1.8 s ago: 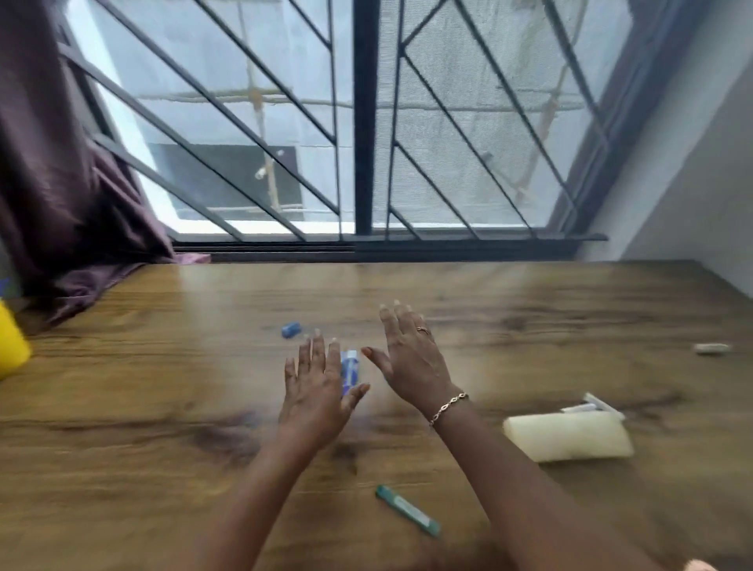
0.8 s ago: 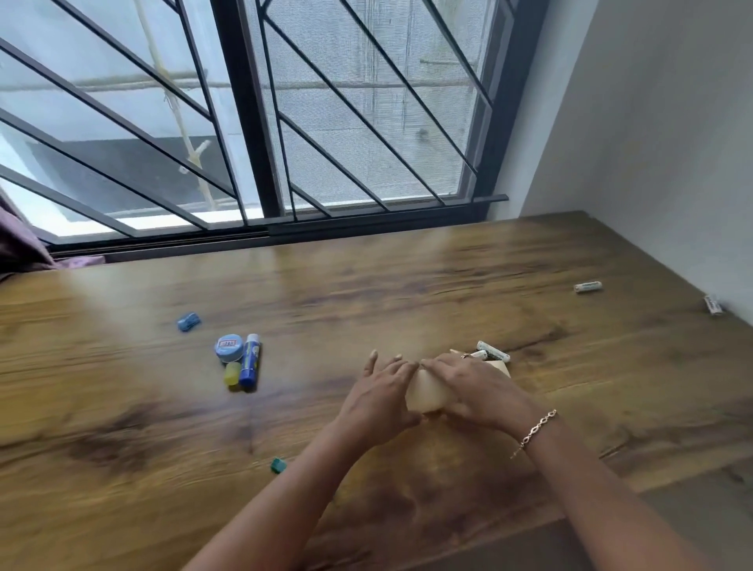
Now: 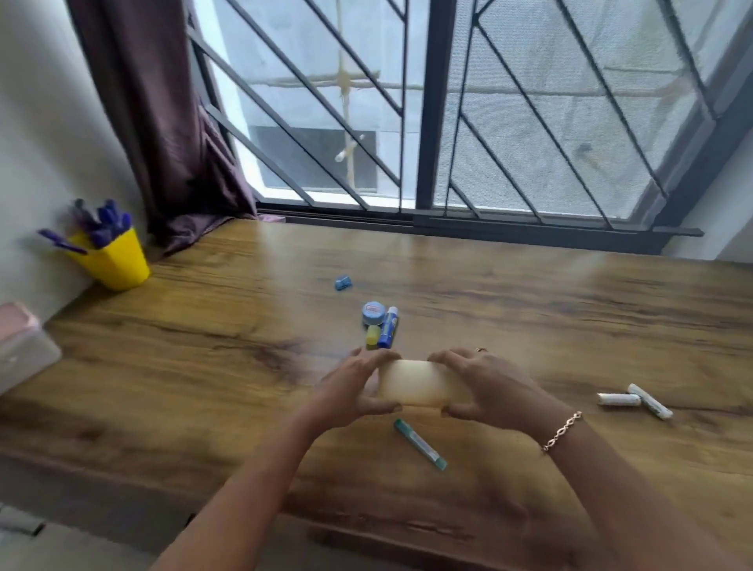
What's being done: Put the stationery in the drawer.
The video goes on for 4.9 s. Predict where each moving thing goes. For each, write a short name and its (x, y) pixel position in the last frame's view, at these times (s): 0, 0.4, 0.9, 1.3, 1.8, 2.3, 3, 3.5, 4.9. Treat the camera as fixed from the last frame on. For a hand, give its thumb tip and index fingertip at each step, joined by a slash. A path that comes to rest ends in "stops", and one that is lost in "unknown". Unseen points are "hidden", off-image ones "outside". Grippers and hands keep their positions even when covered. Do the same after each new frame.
cream pencil case: (421, 384) (258, 384) (173, 385) stops
blue glue stick: (388, 328) (388, 328) (388, 328) (388, 328) (396, 332) (424, 333) (378, 344) (357, 367) (234, 368)
yellow glue stick cap: (373, 336) (373, 336) (373, 336) (373, 336) (370, 333) (377, 327) (346, 343) (323, 366) (222, 344)
small round blue jar: (373, 313) (373, 313) (373, 313) (373, 313) (373, 313) (373, 313) (373, 313) (373, 313) (322, 354)
left hand: (402, 403)/(401, 352) (235, 416)/(256, 359) (142, 415)/(158, 361) (248, 359)/(248, 318) (368, 331)/(357, 327) (374, 335)/(372, 328) (345, 355)/(345, 340) (320, 373)/(321, 364) (225, 349)/(246, 333)
right hand: (434, 402)/(418, 347) (293, 409)/(284, 348) (306, 379)/(315, 345) (390, 325)/(402, 314) (387, 328)/(410, 309) (419, 333)/(419, 329) (369, 345)/(368, 333) (341, 368)/(339, 362) (313, 366)/(304, 344)

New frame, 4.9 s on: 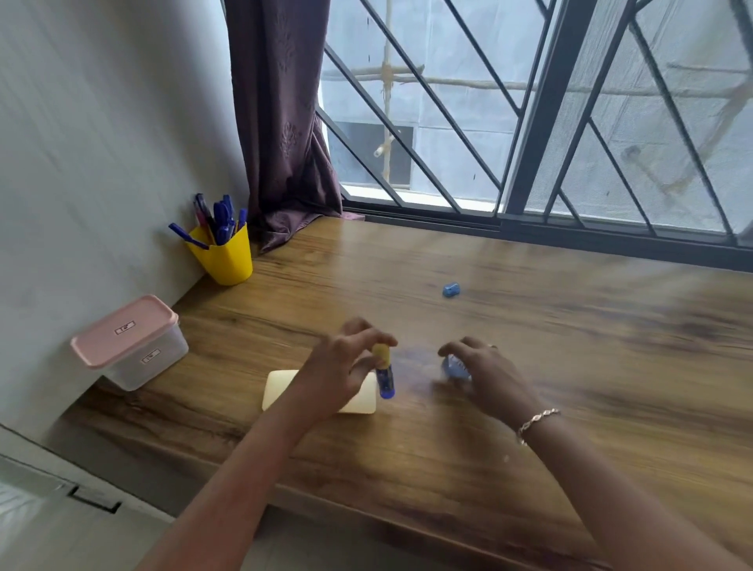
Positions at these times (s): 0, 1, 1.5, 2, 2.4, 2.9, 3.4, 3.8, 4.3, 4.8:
blue glue stick: (385, 379) (403, 410) stops
yellow glue stick cap: (381, 354) (406, 388) stops
small round blue jar: (455, 367) (445, 410) stops
blue pencil sharpener: (451, 290) (451, 290) (449, 291) (459, 322) (469, 354) (485, 406) stops
wooden desk drawer: (335, 518) (335, 518) (335, 518) (335, 518) (335, 518) (335, 518) (335, 518) (340, 516) (351, 560) outside
left hand: (379, 359)/(399, 344) (426, 410)/(412, 346) (375, 358)/(371, 333) (371, 352)/(375, 348) (365, 365)/(373, 356) (354, 507)/(357, 543) (263, 496)/(295, 494) (243, 489)/(282, 481) (222, 531)/(265, 514) outside
right hand: (448, 380)/(434, 355) (446, 350)/(445, 329) (448, 309)/(444, 297) (491, 403)/(475, 364) (476, 464)/(468, 419) (358, 569)/outside outside/(389, 562) (393, 558)/(402, 539) outside outside

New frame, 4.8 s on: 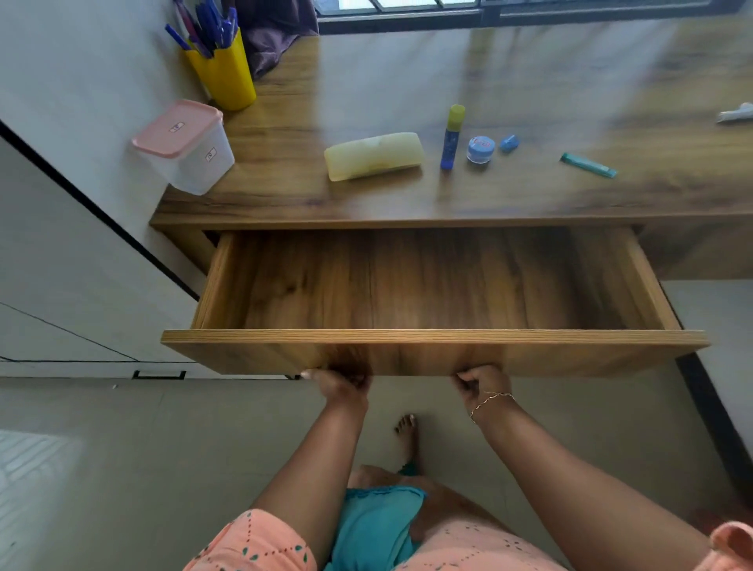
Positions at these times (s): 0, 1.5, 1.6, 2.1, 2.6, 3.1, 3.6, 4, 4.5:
cream pencil case: (374, 155) (374, 155) (374, 155) (374, 155) (374, 155) (374, 155) (360, 159) (333, 189) (328, 346)
wooden desk drawer: (429, 318) (420, 343) stops
left hand: (306, 366)/(333, 359) (379, 404)/(360, 367) (381, 406)/(360, 369) (381, 418)/(363, 380) (364, 327)/(346, 276) (341, 181)/(326, 136) (338, 176)/(341, 142) (310, 217)/(318, 176) (314, 365)/(331, 320)
right hand: (456, 382)/(462, 364) (428, 480)/(452, 402) (425, 503)/(451, 413) (424, 514)/(449, 435) (397, 385)/(422, 322) (386, 182)/(377, 146) (393, 172)/(378, 135) (365, 220)/(347, 173) (366, 368)/(348, 316)

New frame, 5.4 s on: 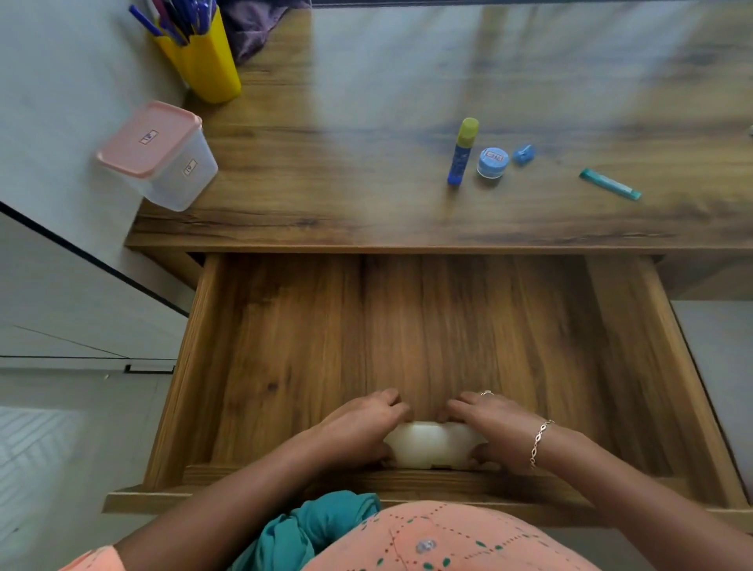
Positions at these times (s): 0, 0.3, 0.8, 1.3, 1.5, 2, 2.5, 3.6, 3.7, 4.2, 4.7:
cream pencil case: (433, 445) (439, 445) (447, 438) stops
blue glue stick: (459, 164) (459, 164) (459, 164) (459, 163) (472, 174) (516, 398) (513, 447) hidden hidden hidden hidden
yellow glue stick cap: (467, 131) (467, 131) (467, 131) (470, 135) (487, 140) (537, 384) (534, 442) (524, 461) stops
small round blue jar: (493, 162) (493, 162) (493, 162) (488, 168) (507, 167) (561, 389) (543, 435) (537, 448) stops
left hand: (399, 444)/(419, 402) (405, 434)/(419, 382) (450, 205)/(439, 177) (471, 162)/(467, 138) (486, 172)/(478, 154) (530, 405)/(539, 379) (525, 441)/(544, 419) (503, 440)/(530, 416) (506, 441)/(531, 416) (489, 397)/(509, 369) (541, 205)/(539, 190)
right hand: (467, 445)/(436, 406) (461, 441)/(446, 406) (501, 222)/(496, 208) (498, 169)/(473, 147) (506, 181)/(492, 150) (549, 402)/(536, 362) (537, 445)/(515, 406) (544, 441)/(513, 416) (544, 439)/(513, 415) (602, 364)/(569, 352) (609, 179)/(603, 165)

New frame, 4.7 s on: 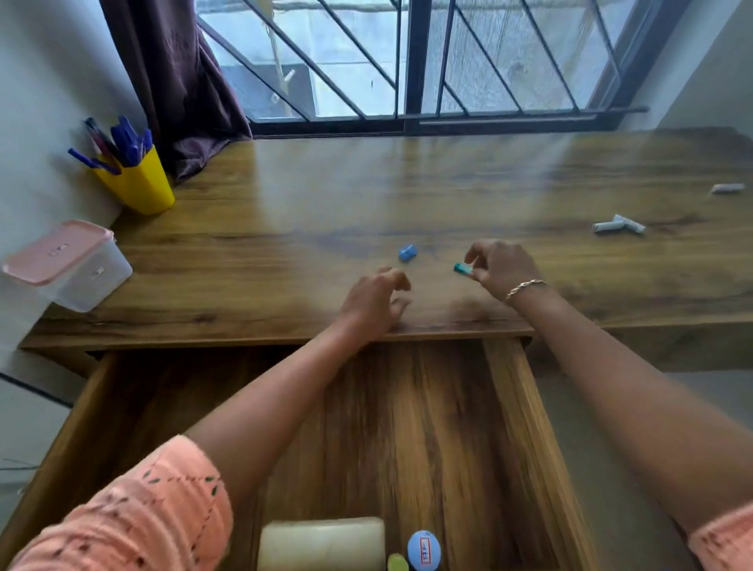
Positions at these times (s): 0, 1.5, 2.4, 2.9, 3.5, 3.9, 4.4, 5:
blue pencil sharpener: (407, 253) (351, 484) (339, 508) (339, 508) (339, 508) hidden hidden hidden
slim green pencil lead case: (471, 272) (395, 493) (410, 538) (410, 538) (410, 538) hidden hidden hidden
wooden desk drawer: (312, 459) (312, 459) (312, 459) (312, 459) (322, 464) (335, 424) (345, 397) (345, 382)
left hand: (408, 296)/(409, 284) (350, 479)/(367, 462) (330, 494)/(332, 488) (290, 546)/(289, 522) (285, 538)/(284, 495) (295, 457)/(291, 420) (306, 377)/(298, 339) (311, 358)/(306, 318)
right hand: (469, 272)/(465, 261) (402, 485)/(386, 477) (422, 497)/(400, 482) outside/(343, 531) (310, 533)/(330, 478) (312, 453)/(329, 409) (306, 402)/(319, 345) (319, 355)/(319, 317)

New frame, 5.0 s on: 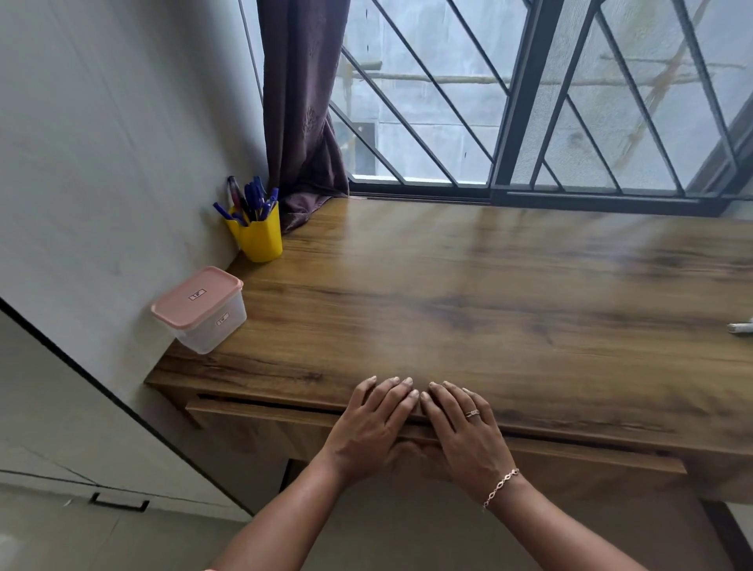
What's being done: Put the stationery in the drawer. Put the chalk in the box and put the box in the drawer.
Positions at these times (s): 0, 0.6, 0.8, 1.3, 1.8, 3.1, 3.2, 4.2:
wooden desk drawer: (418, 453) (417, 444) (417, 443) (356, 449) (356, 449) (356, 449) (356, 449) hidden
clear plastic box: (213, 324) (213, 324) (213, 324) (213, 324) (213, 324) (234, 310) (252, 299) (443, 299)
pink box lid: (196, 295) (196, 295) (196, 295) (196, 295) (196, 295) (232, 278) (247, 271) (459, 276)
left hand: (415, 435)/(412, 390) (411, 424)/(416, 395) (419, 430)/(416, 395) (425, 415)/(414, 391) (307, 348)/(286, 334) (261, 309)/(215, 284) (269, 300)/(233, 279) (467, 310)/(441, 271)
right hand: (424, 434)/(426, 392) (430, 418)/(423, 391) (421, 428)/(423, 393) (416, 410)/(423, 396) (365, 357)/(374, 344) (243, 281)/(263, 253) (241, 305)/(267, 239) (456, 306)/(429, 250)

